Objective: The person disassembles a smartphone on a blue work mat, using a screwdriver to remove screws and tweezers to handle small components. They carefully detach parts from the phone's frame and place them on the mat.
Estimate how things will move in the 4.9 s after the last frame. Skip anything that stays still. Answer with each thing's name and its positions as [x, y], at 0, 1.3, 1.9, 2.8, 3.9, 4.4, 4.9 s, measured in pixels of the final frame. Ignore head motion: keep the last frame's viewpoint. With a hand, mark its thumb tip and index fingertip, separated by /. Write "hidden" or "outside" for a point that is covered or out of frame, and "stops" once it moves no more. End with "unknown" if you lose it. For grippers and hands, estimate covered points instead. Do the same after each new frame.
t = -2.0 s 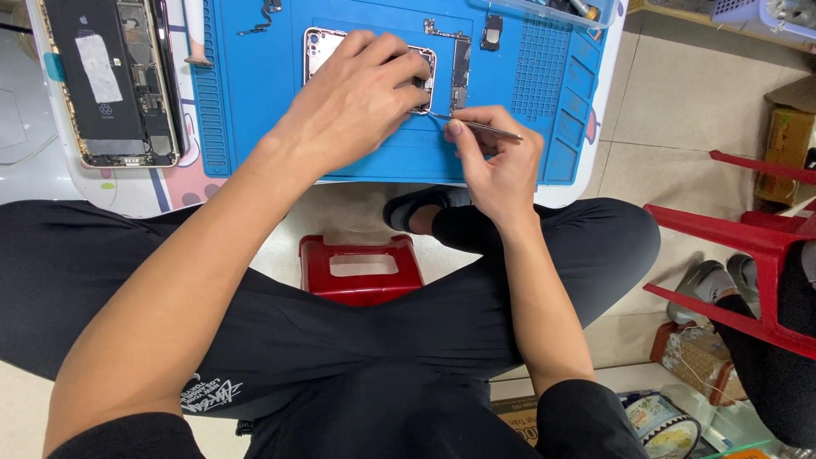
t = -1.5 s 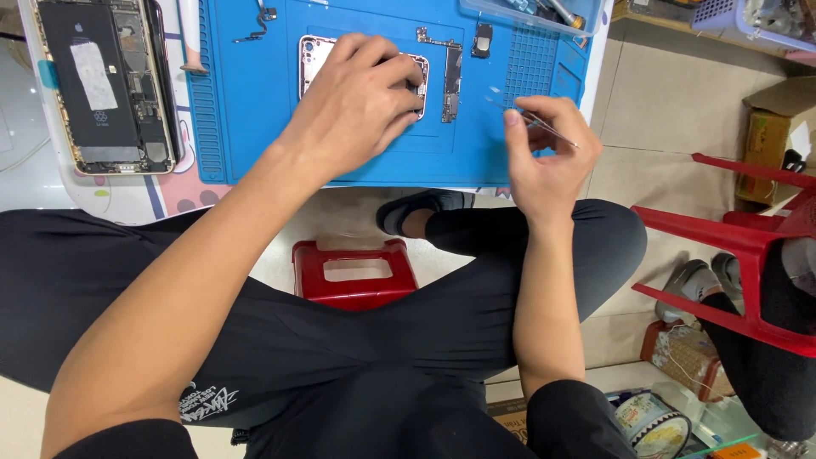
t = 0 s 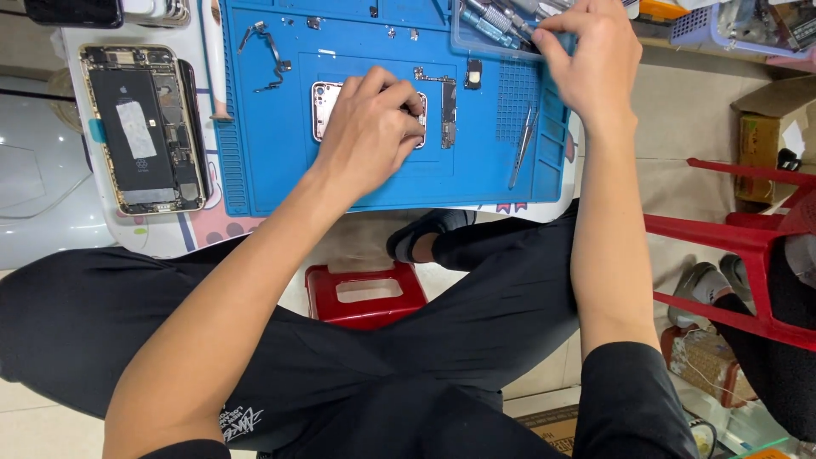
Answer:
silver precision screwdriver: hidden [460, 152] [455, 137] [445, 135] [439, 136] [437, 138] [453, 133]
right hand: [540, 28]/[541, 29] [441, 155]/[448, 149] [448, 139]/[449, 133] [420, 128]/[441, 122] [435, 108]/[438, 115] [438, 120]/[428, 108] [448, 110]/[443, 95]

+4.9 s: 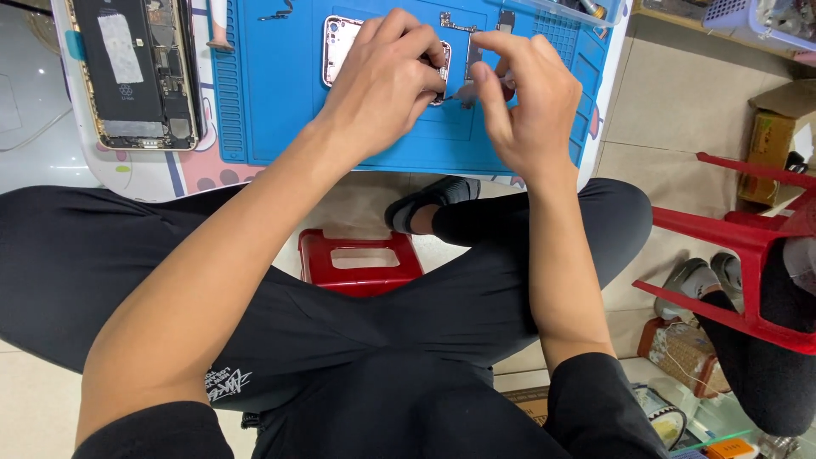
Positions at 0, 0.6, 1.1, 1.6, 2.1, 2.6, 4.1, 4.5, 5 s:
silver precision screwdriver: [482, 89] [497, 82] [484, 76] [476, 78] [498, 76] [509, 84] [523, 92] [520, 85] [516, 87]
left hand: [438, 86]/[440, 93] [437, 91]/[441, 89] [410, 94]/[406, 85] [390, 92]/[397, 94] [382, 81]/[387, 90] [366, 97]/[372, 119] [434, 77]/[442, 76] [444, 78]/[449, 77] [444, 83]/[446, 80]
right hand: [481, 61]/[476, 44] [474, 75]/[475, 85] [464, 68]/[466, 73] [454, 71]/[460, 74] [482, 66]/[478, 75] [491, 75]/[487, 86] [500, 93]/[498, 77] [493, 81]/[493, 69] [488, 82]/[488, 69]

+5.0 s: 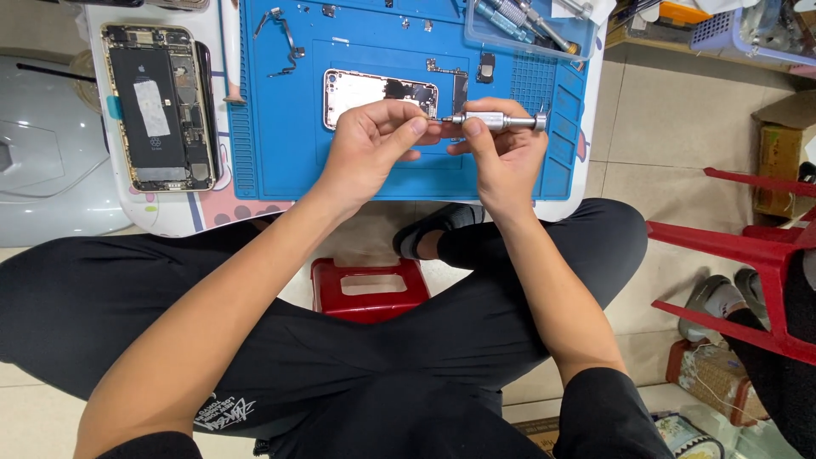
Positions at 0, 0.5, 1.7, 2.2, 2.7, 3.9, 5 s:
metal tweezers: [542, 120] [542, 120] [542, 120] [542, 120] [542, 120] [528, 144] [529, 167]
silver precision screwdriver: [491, 121] [490, 117] [479, 118] [521, 96] [563, 73] hidden hidden
left hand: [425, 122]/[429, 119] [432, 125]/[431, 118] [425, 126]/[430, 100] [391, 101]/[387, 90] [377, 102]/[388, 111] [424, 93]/[414, 103] [403, 117]/[423, 131]
right hand: [465, 119]/[466, 107] [474, 113]/[465, 108] [475, 113]/[461, 107] [505, 86]/[497, 87] [552, 57]/[546, 63] [530, 120]/[547, 110] [521, 163]/[515, 152]

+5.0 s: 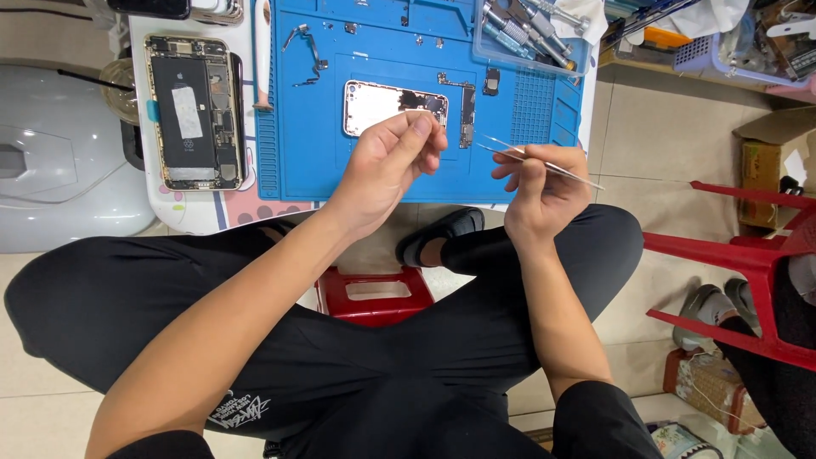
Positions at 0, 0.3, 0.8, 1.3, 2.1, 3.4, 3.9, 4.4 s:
metal tweezers: [541, 163] [517, 195] [494, 186] [481, 181] [488, 174] [494, 139] [486, 138] [485, 138]
left hand: [425, 119]/[441, 133] [437, 134]/[450, 150] [439, 141]/[453, 151] [433, 139]/[446, 149] [438, 143]/[444, 144] [433, 153]/[425, 133] [440, 163]/[434, 126] [437, 149]/[434, 127]
right hand: [532, 162]/[524, 153] [487, 189]/[492, 179] [475, 177]/[471, 173] [462, 168]/[460, 164] [468, 164]/[464, 162] [478, 131]/[470, 138] [471, 131]/[464, 135] [470, 133]/[465, 134]

